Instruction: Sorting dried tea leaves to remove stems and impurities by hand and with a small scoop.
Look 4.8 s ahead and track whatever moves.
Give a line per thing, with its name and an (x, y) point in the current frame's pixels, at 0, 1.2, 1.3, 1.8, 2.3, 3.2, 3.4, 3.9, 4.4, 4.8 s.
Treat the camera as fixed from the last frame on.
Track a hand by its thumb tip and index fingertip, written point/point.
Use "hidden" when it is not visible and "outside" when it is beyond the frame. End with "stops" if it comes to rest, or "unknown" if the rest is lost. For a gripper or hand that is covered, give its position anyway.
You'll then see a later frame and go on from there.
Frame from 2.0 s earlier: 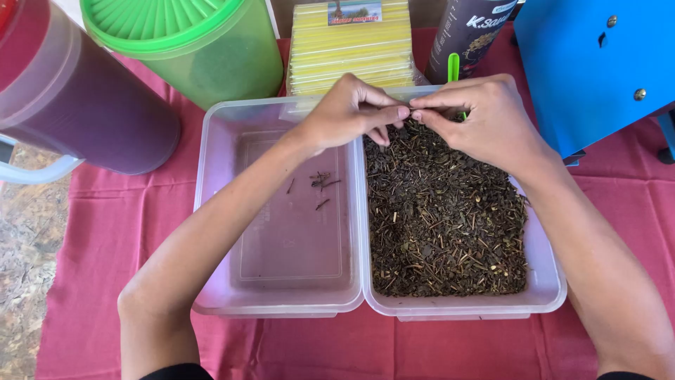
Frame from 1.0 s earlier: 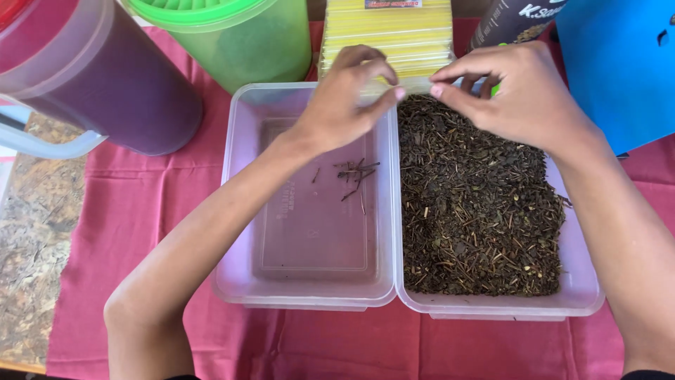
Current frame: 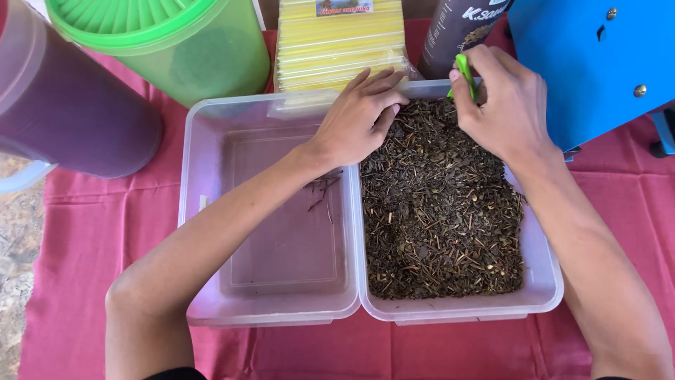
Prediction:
small green plastic scoop: (463, 76) (456, 96) (457, 100) (463, 132) (447, 164) (406, 198) (415, 188) (468, 128) (482, 123) (474, 137)
left hand: (393, 110)/(410, 106) (390, 111)/(397, 111) (393, 109)/(399, 109) (400, 95)/(407, 113) (402, 116)/(396, 117) (397, 118)/(394, 118) (395, 111)/(397, 111) (381, 137)/(392, 126) (388, 171)/(385, 140) (385, 164)/(385, 141)
right hand: (460, 73)/(465, 73) (449, 81)/(451, 87) (447, 89)/(446, 94) (448, 142)/(440, 124) (434, 176)/(413, 134) (406, 214)/(390, 209) (415, 201)/(399, 199) (469, 126)/(463, 107) (486, 124)/(484, 99) (477, 145)/(471, 125)

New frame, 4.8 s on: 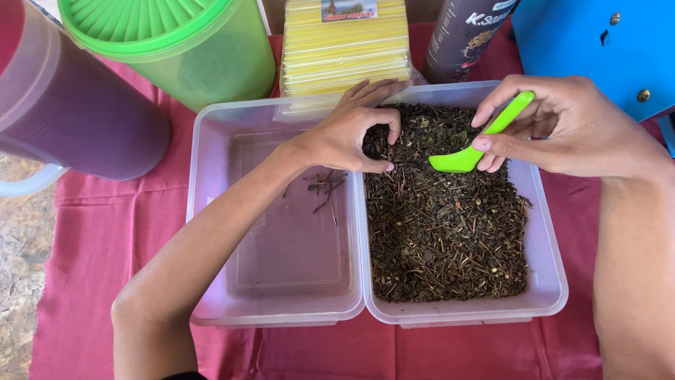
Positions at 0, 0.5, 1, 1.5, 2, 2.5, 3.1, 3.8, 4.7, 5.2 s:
small green plastic scoop: (477, 142) (471, 150) (447, 175) (410, 206) (404, 204) (422, 183) (487, 109) (509, 105) (496, 120) (481, 133)
left hand: (389, 169)/(389, 146) (389, 165)/(387, 142) (394, 162)/(393, 141) (403, 142)/(397, 124) (403, 135)/(399, 121) (395, 121)/(390, 106) (395, 117)/(393, 104) (396, 119)/(398, 112) stops
right hand: (480, 151)/(474, 131) (476, 158)/(468, 137) (456, 185)/(441, 172) (438, 211)/(408, 217) (423, 207)/(444, 219) (439, 187)/(423, 179) (508, 103)/(482, 94) (507, 95)/(513, 87) (478, 106)/(513, 135) (465, 104)/(483, 143)

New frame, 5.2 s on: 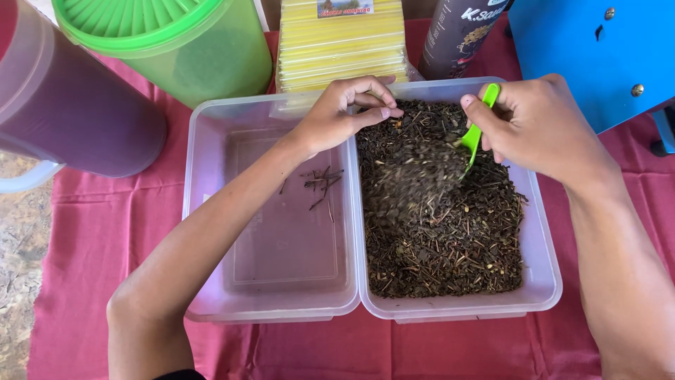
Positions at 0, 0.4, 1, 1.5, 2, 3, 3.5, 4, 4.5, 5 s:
small green plastic scoop: (476, 129) (486, 103) (477, 113) (476, 104) stops
thin brown tea stem: hidden hidden hidden hidden hidden hidden (442, 110) (435, 109) (437, 103) (426, 114)
right hand: (461, 101)/(479, 140) (480, 74)/(498, 93) (464, 99)/(482, 77) (449, 147)/(447, 134) (446, 146)/(443, 143) (455, 142)/(453, 128) (445, 117)/(444, 109) (441, 115)/(439, 110) (453, 111)/(445, 95) (438, 117)/(440, 115)

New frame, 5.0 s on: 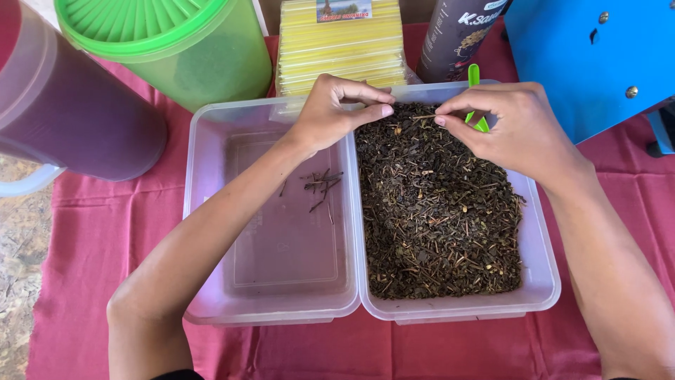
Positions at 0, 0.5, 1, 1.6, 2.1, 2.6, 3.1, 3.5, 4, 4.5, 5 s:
thin brown tea stem: (425, 116) (412, 122) (407, 127) (405, 130) (404, 127) (404, 111) (404, 120) (406, 131) stops
left hand: (392, 115)/(394, 101) (402, 126)/(411, 116) (400, 135)/(410, 125) (402, 138)/(411, 128) (402, 132)/(411, 125) (399, 119)/(407, 114) (404, 129)/(407, 123) (402, 134)/(410, 125) (403, 137)/(411, 128) stops
right hand: (437, 119)/(438, 117) (428, 123)/(420, 121) (416, 128)/(411, 122) (415, 130)/(406, 128) (416, 135)/(417, 126) (417, 157)/(410, 148) (427, 118)/(426, 110) (423, 131)/(412, 130) (421, 132)/(409, 128) (419, 131)/(409, 128) (419, 137)/(409, 136)

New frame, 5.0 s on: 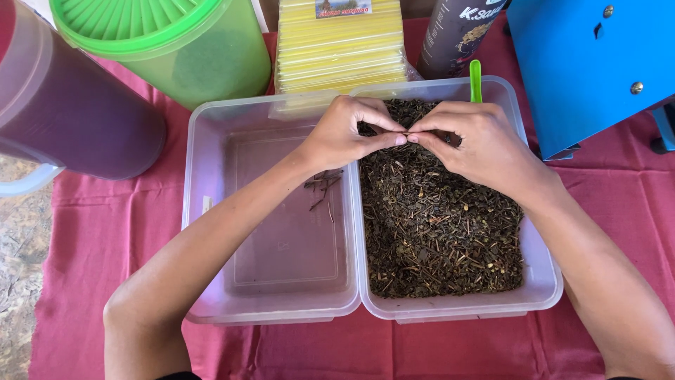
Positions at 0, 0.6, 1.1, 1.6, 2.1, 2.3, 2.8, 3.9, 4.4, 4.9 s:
small green plastic scoop: (476, 84) (476, 84) (473, 112) (476, 92) (463, 83) (473, 97) (456, 120) (475, 127) (473, 110) (476, 117)
thin brown tea stem: (406, 134) (402, 110) (402, 123) (404, 119) stops
left hand: (404, 138)/(411, 130) (398, 116)/(402, 118) (402, 132)/(404, 126) (401, 128)/(404, 122) (396, 125)/(405, 111) stops
right hand: (419, 135)/(409, 134) (477, 105)/(480, 94) (463, 105)/(485, 92) (474, 83)/(483, 85) (470, 86)/(467, 86) (471, 89)/(473, 91) (446, 122)/(451, 119) (465, 134)/(463, 124) (476, 91)/(483, 83) (473, 96)/(472, 56)

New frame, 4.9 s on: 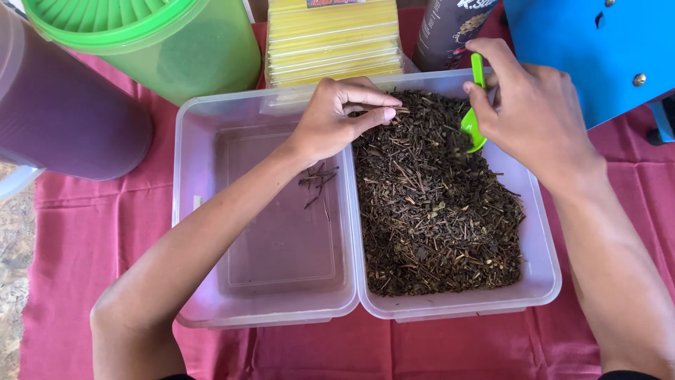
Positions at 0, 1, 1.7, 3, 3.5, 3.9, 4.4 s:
small green plastic scoop: (476, 110) (471, 93) stops
thin brown tea stem: (400, 110) (401, 124) (408, 123) (301, 222) stops
short dark tea stem: hidden hidden hidden hidden (433, 150) (414, 130) (407, 125)
left hand: (397, 116)/(402, 104) (402, 132)/(408, 103) (406, 135)/(410, 120) (374, 171)/(377, 157) (412, 127)/(411, 128) (409, 135)/(411, 133) (405, 128)/(404, 128)
right hand: (472, 87)/(471, 46) (409, 129)/(404, 122) (417, 125)/(413, 122) (403, 177)/(431, 162) (440, 156)/(438, 156) (421, 140)/(423, 137) (408, 133)/(413, 126)

